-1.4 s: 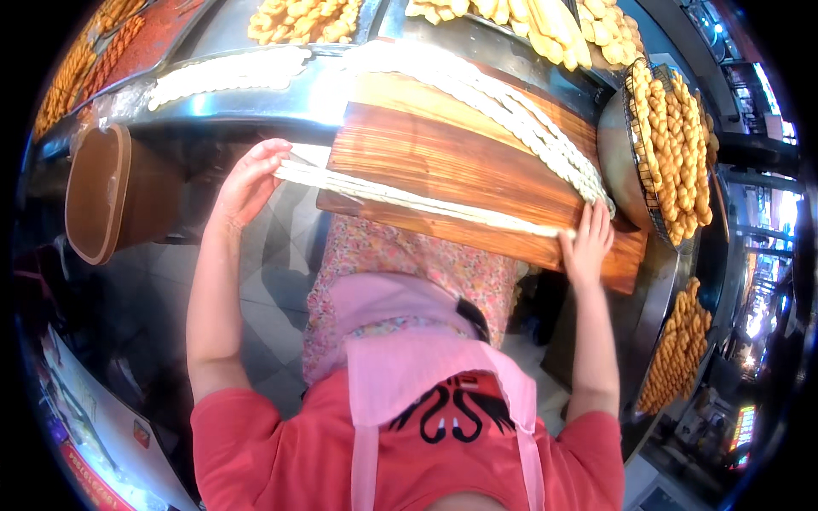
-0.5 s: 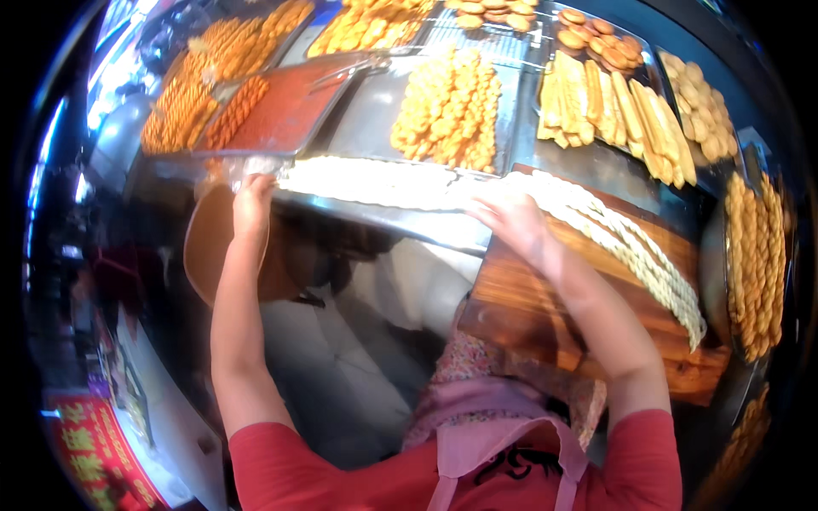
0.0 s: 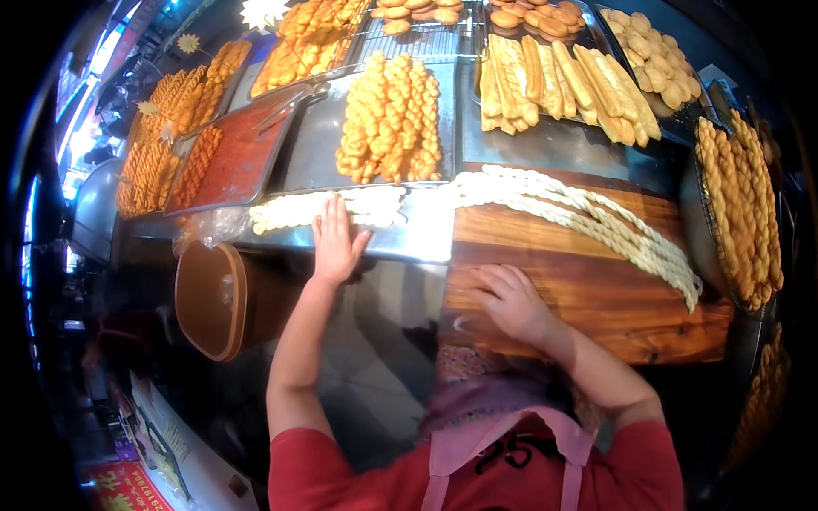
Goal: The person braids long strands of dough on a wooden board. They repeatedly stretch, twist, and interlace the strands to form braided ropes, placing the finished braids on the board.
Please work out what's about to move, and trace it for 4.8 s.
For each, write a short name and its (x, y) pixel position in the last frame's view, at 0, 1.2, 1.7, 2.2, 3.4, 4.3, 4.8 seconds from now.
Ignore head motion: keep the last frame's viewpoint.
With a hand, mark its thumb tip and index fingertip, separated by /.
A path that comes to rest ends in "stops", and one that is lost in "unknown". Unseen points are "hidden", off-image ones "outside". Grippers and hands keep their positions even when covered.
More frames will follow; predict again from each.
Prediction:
long twisted dough strand: hidden (585, 218) (614, 244) (635, 282) (611, 269) (598, 318) (569, 328)
left hand: (360, 230)/(346, 199) (462, 192)/(453, 181) (508, 195)/(499, 198) (378, 219)/(362, 185) (458, 243)/(453, 226) (484, 290)/(490, 275) (334, 250)/(330, 240)
right hand: (487, 300)/(474, 288) (557, 310)/(551, 302) (576, 305)/(583, 290) (706, 291)/(707, 289) (695, 335)/(709, 322) (660, 331)/(664, 318) (707, 327)/(710, 321)

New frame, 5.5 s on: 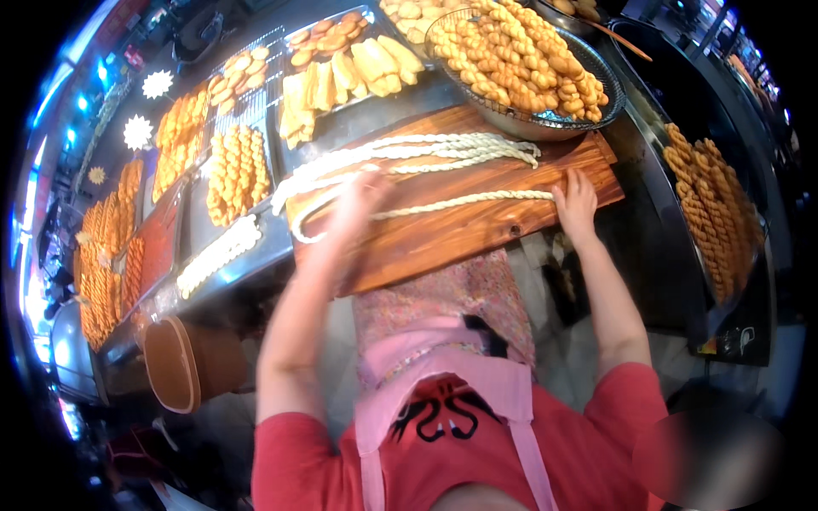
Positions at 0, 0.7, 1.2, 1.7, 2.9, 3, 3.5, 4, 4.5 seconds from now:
long twisted dough strand: (415, 210) (427, 193) (400, 209) (370, 229) (393, 233) (403, 223) (420, 228) (445, 190) (421, 214)
left hand: (373, 190)/(370, 177) (335, 216)/(324, 225) (303, 245)/(301, 234) (290, 268)/(288, 256) (376, 239)/(373, 232) (359, 239)/(355, 234) (382, 236)/(384, 222) (411, 208)/(411, 193) (398, 232)/(402, 213)
right hand: (554, 196)/(564, 178) (567, 168)/(575, 168) (530, 219)/(536, 201) (481, 211)/(480, 201) (507, 222)/(505, 213) (533, 195)/(532, 191) (546, 190)/(550, 181) (567, 174)/(566, 167) (538, 202)/(550, 177)

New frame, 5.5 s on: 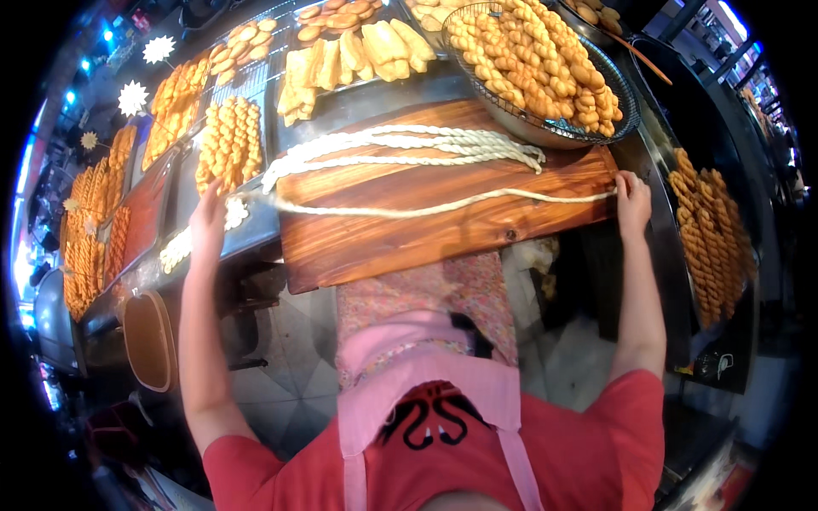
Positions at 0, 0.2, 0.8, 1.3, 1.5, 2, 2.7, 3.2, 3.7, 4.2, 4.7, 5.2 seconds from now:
long twisted dough strand: (422, 212) (406, 203) (371, 229) (432, 183) (443, 189) (434, 203) (439, 196) (385, 246) (431, 205) (442, 231) (407, 186) (442, 193)
left hand: (225, 198)/(228, 183) (216, 245)/(213, 233) (194, 223)/(201, 225) (307, 272)/(292, 257) (303, 201)/(282, 183) (310, 253)/(312, 241) (310, 235)/(307, 222) (244, 282)/(246, 289) (369, 151)/(347, 140) (379, 239)/(377, 226) (247, 218)/(239, 218) (361, 191)/(360, 186)
right hand: (613, 175)/(616, 171) (496, 163)/(492, 150) (538, 183)/(534, 189) (615, 160)/(610, 155) (542, 176)/(538, 167) (535, 203)/(536, 192) (534, 200)/(535, 190) (479, 216)/(480, 207) (474, 221)/(482, 209) (464, 260)/(455, 249) (575, 196)/(579, 188) (565, 210)/(559, 213)

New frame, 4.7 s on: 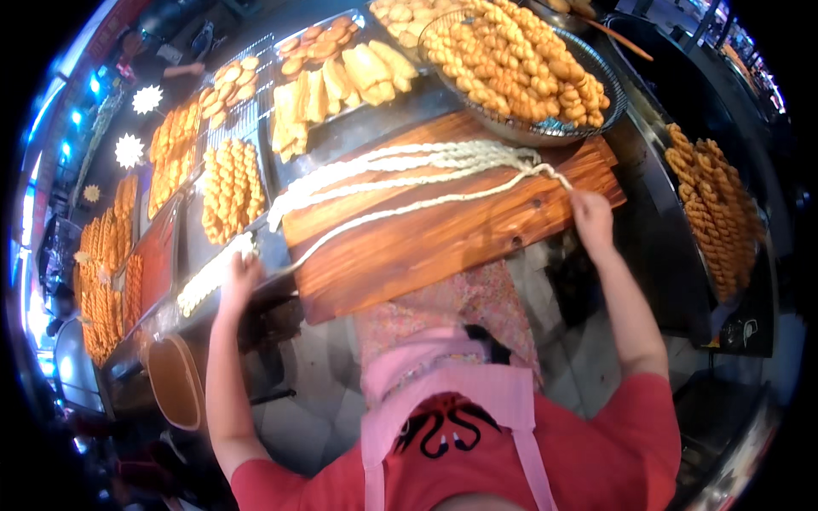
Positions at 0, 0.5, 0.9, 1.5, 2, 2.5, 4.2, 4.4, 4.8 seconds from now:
long twisted dough strand: (415, 206) (450, 209) (422, 198) (411, 247) (373, 234) (384, 220) (359, 211) (344, 221) (326, 251)
left hand: (262, 252)/(255, 252) (371, 216)/(369, 210) (302, 239)/(293, 238) (296, 249)/(289, 254) (253, 248)/(249, 248) (232, 152)/(238, 164) (133, 302)/(130, 306) (105, 275)/(102, 274) (83, 290)/(80, 297)
right hand: (581, 195)/(585, 185) (573, 211)/(568, 214) (568, 200)/(574, 182) (542, 202)/(536, 190) (463, 198)/(463, 192) (518, 220)/(512, 203) (575, 201)/(578, 194) (572, 189)/(582, 183) (590, 166)/(589, 163)

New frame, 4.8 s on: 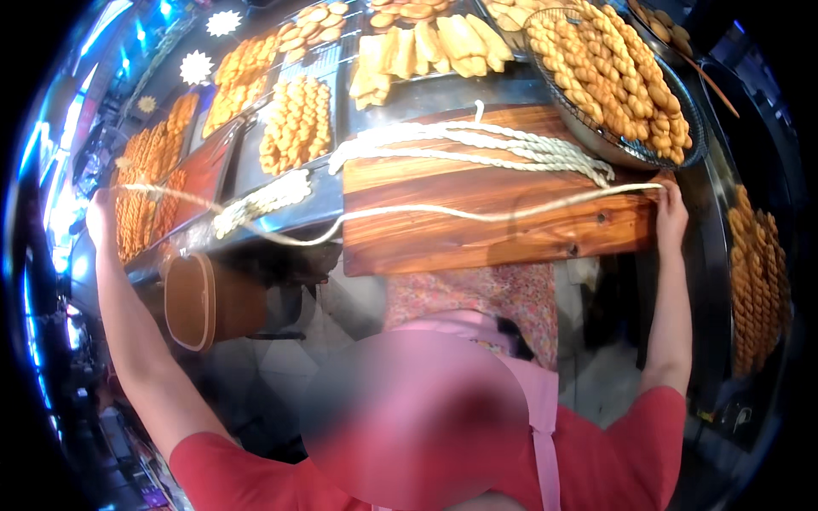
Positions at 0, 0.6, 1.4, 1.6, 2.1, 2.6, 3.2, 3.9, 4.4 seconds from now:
long twisted dough strand: (377, 211) (409, 217) (409, 198) (389, 199) (442, 232) (416, 212) (388, 223) (449, 215) (466, 242)
left hand: (106, 210)/(102, 217) (108, 271)/(102, 270) (111, 250)/(106, 256) (115, 235)/(109, 237) (270, 232)/(277, 211) (357, 243)/(361, 235) (282, 225)/(275, 217) (297, 200)/(290, 199) (342, 247)/(341, 244)
right hand: (648, 190)/(647, 187) (622, 223)/(632, 202) (626, 228)/(637, 211) (663, 227)/(662, 223) (720, 127)/(718, 105) (437, 242)/(434, 235) (503, 217)/(506, 217) (602, 231)/(604, 226) (626, 241)/(624, 233)

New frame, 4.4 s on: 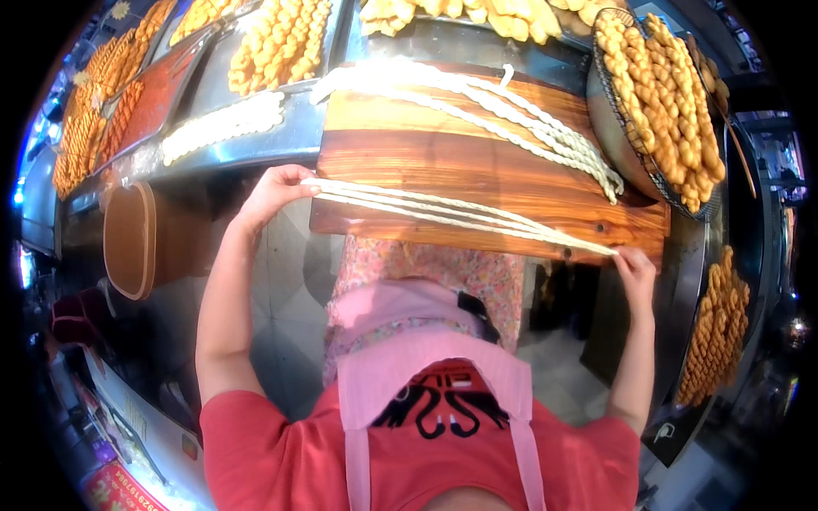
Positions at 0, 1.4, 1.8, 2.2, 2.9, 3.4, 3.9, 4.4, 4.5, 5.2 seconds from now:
long twisted dough strand: (460, 213) (210, 136) (219, 134) (219, 134) hidden hidden hidden hidden hidden hidden
long twisted dough strand: (479, 121) (479, 121) (479, 121) (474, 125) (387, 186) (504, 160) (531, 164) (513, 181) (510, 186) (502, 176)
left hand: (317, 189)/(316, 185) (140, 167)/(141, 152) (256, 132)/(244, 111) (325, 105)/(316, 100) unknown
right hand: (615, 258)/(616, 250) (280, 115)/(272, 99) (372, 192)/(358, 176) (389, 208)/(381, 194) (526, 203)/(524, 193) (638, 222)/(654, 209) (643, 254)/(645, 247) (628, 238)/(637, 226) (634, 232)/(638, 227) (647, 230)/(654, 220)

